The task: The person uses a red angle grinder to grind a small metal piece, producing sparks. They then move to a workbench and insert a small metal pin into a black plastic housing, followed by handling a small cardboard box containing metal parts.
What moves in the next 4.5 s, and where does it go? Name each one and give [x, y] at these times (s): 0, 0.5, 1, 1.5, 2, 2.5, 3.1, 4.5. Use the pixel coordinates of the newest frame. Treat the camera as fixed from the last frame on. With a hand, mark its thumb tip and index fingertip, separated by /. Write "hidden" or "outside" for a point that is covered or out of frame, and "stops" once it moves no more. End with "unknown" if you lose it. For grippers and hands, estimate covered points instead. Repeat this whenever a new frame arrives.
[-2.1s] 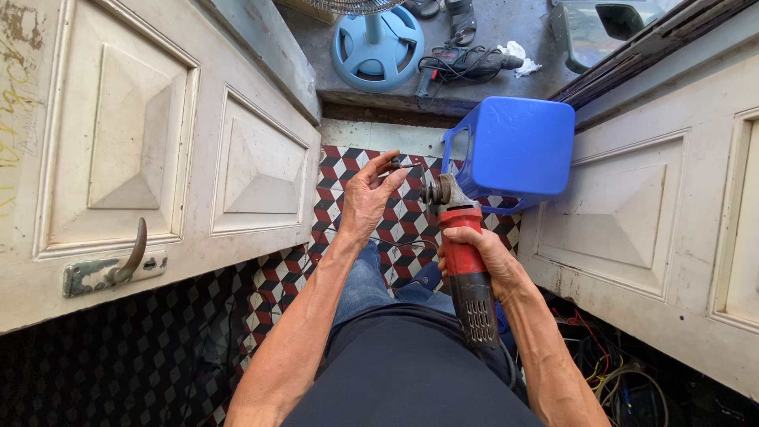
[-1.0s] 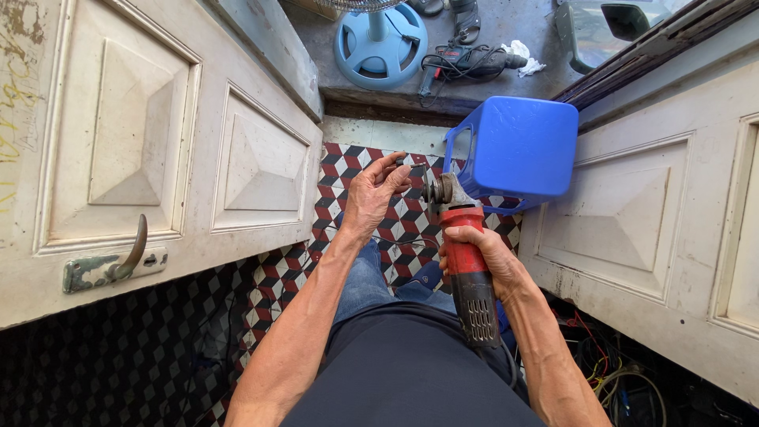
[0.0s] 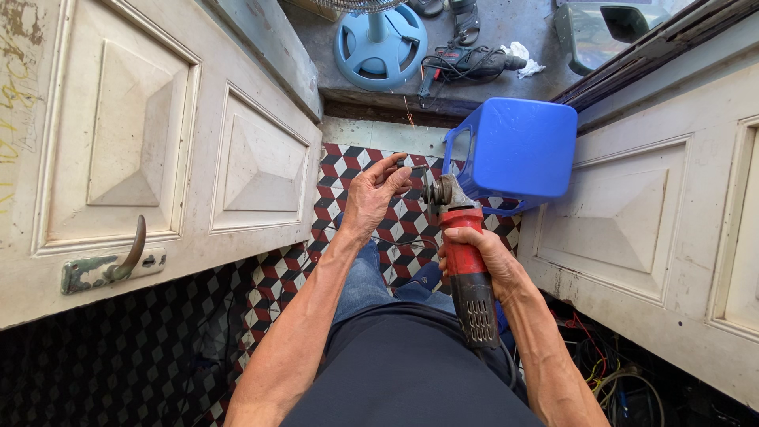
red angle grinder: [465, 253] [465, 253] [467, 253] [467, 254] [468, 254] [468, 254] [464, 257] [447, 254]
small metal rotor with shaft: [402, 165] [403, 166] [407, 169] [409, 169] [411, 172] [412, 174] [411, 180] [395, 182]
left hand: [406, 173]/[405, 156] [407, 174]/[405, 157] [412, 176]/[409, 159] [413, 178]/[411, 160] [415, 179]/[413, 162] [418, 182]/[415, 165] [417, 187]/[413, 172] [399, 188]/[398, 175]
right hand: [450, 233]/[445, 239] [452, 234]/[445, 239] [454, 234]/[447, 235] [453, 235]/[448, 233] [456, 235]/[449, 239] [455, 235]/[449, 238] [453, 238]/[448, 240] [435, 234]/[431, 241]

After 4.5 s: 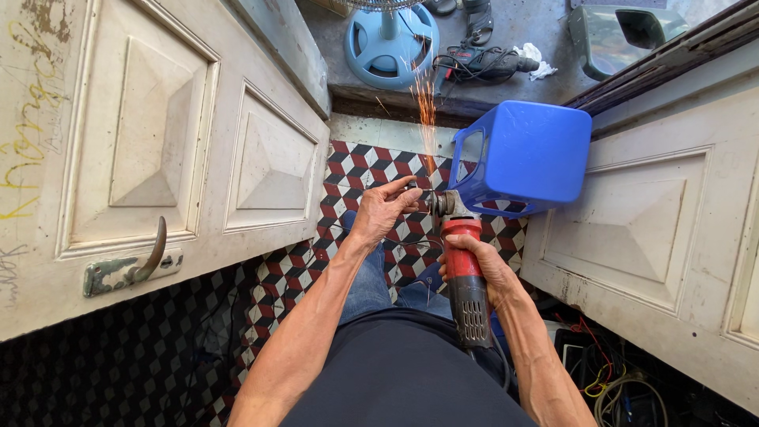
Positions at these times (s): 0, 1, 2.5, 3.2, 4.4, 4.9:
red angle grinder: [464, 260] [470, 256] [470, 263] [479, 260] [470, 260] [498, 273]
left hand: [418, 193]/[416, 179] [427, 189]/[422, 175] [425, 189]/[420, 174] [413, 183]/[411, 170] [420, 184]/[415, 170] [334, 189]/[337, 184]
right hand: [453, 240]/[447, 247] [460, 236]/[453, 243] [459, 242]/[451, 250] [469, 240]/[461, 246] [458, 241]/[452, 241] [488, 251]/[482, 252]

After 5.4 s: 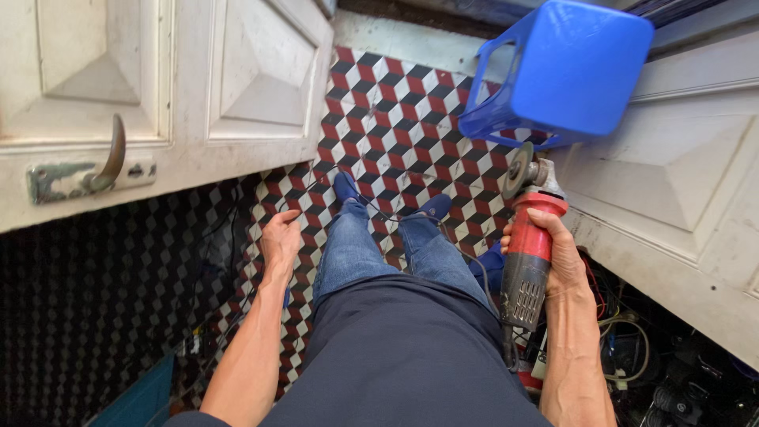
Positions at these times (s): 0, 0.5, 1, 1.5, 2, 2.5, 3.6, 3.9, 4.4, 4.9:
red angle grinder: [529, 241] [471, 231] [418, 213] [347, 278] [315, 335] [336, 312] [322, 338] [328, 369] [440, 326] [530, 239]
small metal rotor with shaft: hidden hidden [354, 343] [354, 343] [354, 343] [354, 343] [325, 389] outside [300, 419] [391, 239]
left hand: [294, 225]/[296, 213] [340, 224]/[329, 206] [384, 296]/[372, 288] [378, 380]/[384, 370] [380, 367]/[384, 363] [364, 334]/[369, 347] [326, 385]/[328, 385] outside [313, 420]/[300, 409] [412, 255]/[394, 216]
right hand: [534, 212]/[517, 214] [461, 200]/[456, 203] [386, 207]/[390, 204] [319, 288]/[333, 274] [301, 349]/[318, 337] [326, 322]/[336, 314] [306, 350]/[319, 336] [300, 377]/[313, 363] [417, 315]/[415, 305] [531, 211]/[506, 221]

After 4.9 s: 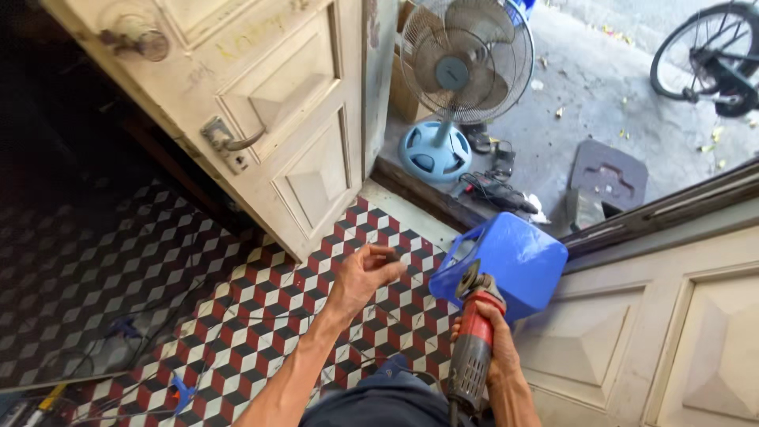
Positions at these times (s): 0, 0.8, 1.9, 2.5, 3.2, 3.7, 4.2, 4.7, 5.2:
red angle grinder: [476, 332] [461, 290] [452, 276] [450, 272] [455, 296] [446, 297] [427, 271] [410, 268] [399, 265]
small metal rotor with shaft: [391, 256] [452, 175] [447, 193] [447, 192] [423, 201] [357, 197] [217, 184] [193, 153] [200, 150]
left hand: [403, 266]/[394, 251] [448, 185]/[455, 173] [446, 196]/[446, 196] [449, 195]/[446, 196] [424, 201]/[417, 205] [363, 198]/[358, 199] [220, 180]/[214, 186] [212, 150]/[188, 153] [212, 147]/[200, 148]
right hand: [480, 303]/[460, 316] [470, 262]/[452, 274] [455, 252]/[440, 262] [452, 246]/[440, 258] [463, 270]/[446, 285] [450, 269]/[435, 286] [420, 244]/[413, 258] [397, 242]/[395, 255] [382, 240]/[383, 250]

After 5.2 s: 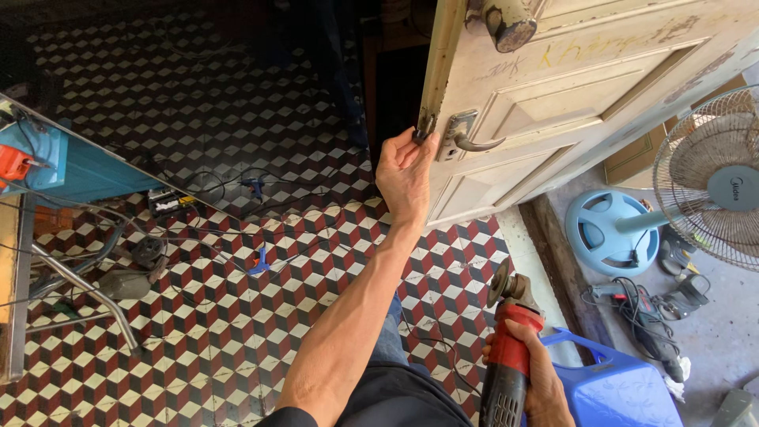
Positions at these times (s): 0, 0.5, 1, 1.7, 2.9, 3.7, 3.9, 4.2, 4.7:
red angle grinder: [509, 357] [509, 336] [511, 344] outside outside [614, 417] [612, 415] stops
small metal rotor with shaft: [420, 134] [417, 133] [485, 173] [598, 270] [713, 317] [675, 315] [671, 316] [664, 317] [662, 319]
left hand: [433, 140]/[420, 130] [428, 140]/[415, 117] [503, 191]/[496, 168] [590, 251]/[598, 271] [721, 314]/[719, 302] [677, 326]/[678, 314] [671, 328]/[674, 316] [664, 330]/[668, 319] [660, 331]/[665, 321]
right hand: [512, 323]/[501, 326] [512, 306]/[496, 313] [513, 313]/[499, 317] [598, 411]/[572, 399] [658, 410]/[617, 394] [642, 398]/[606, 384] [637, 395]/[600, 383] stops

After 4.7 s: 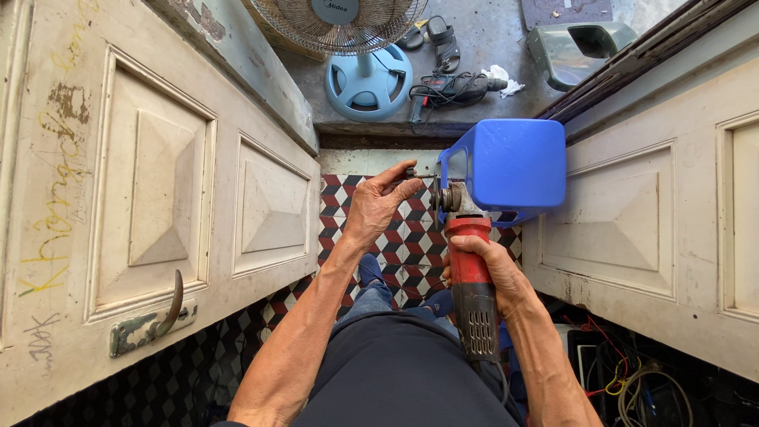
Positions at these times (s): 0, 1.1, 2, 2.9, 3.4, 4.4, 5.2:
red angle grinder: [470, 262] [469, 261] [526, 293] [490, 260] [429, 188] [414, 179] [406, 186]
left hand: [417, 186]/[415, 165] [416, 190]/[413, 168] [292, 275]/[288, 268] [324, 267]/[326, 261] [331, 205]/[327, 200] [341, 178]/[339, 178] [328, 147]/[328, 151]
right hand: [458, 242]/[449, 250] [457, 239]/[448, 243] [528, 262]/[511, 262] [485, 230]/[475, 235] [425, 160]/[421, 173] [413, 161]/[409, 171] [407, 171]/[404, 179]

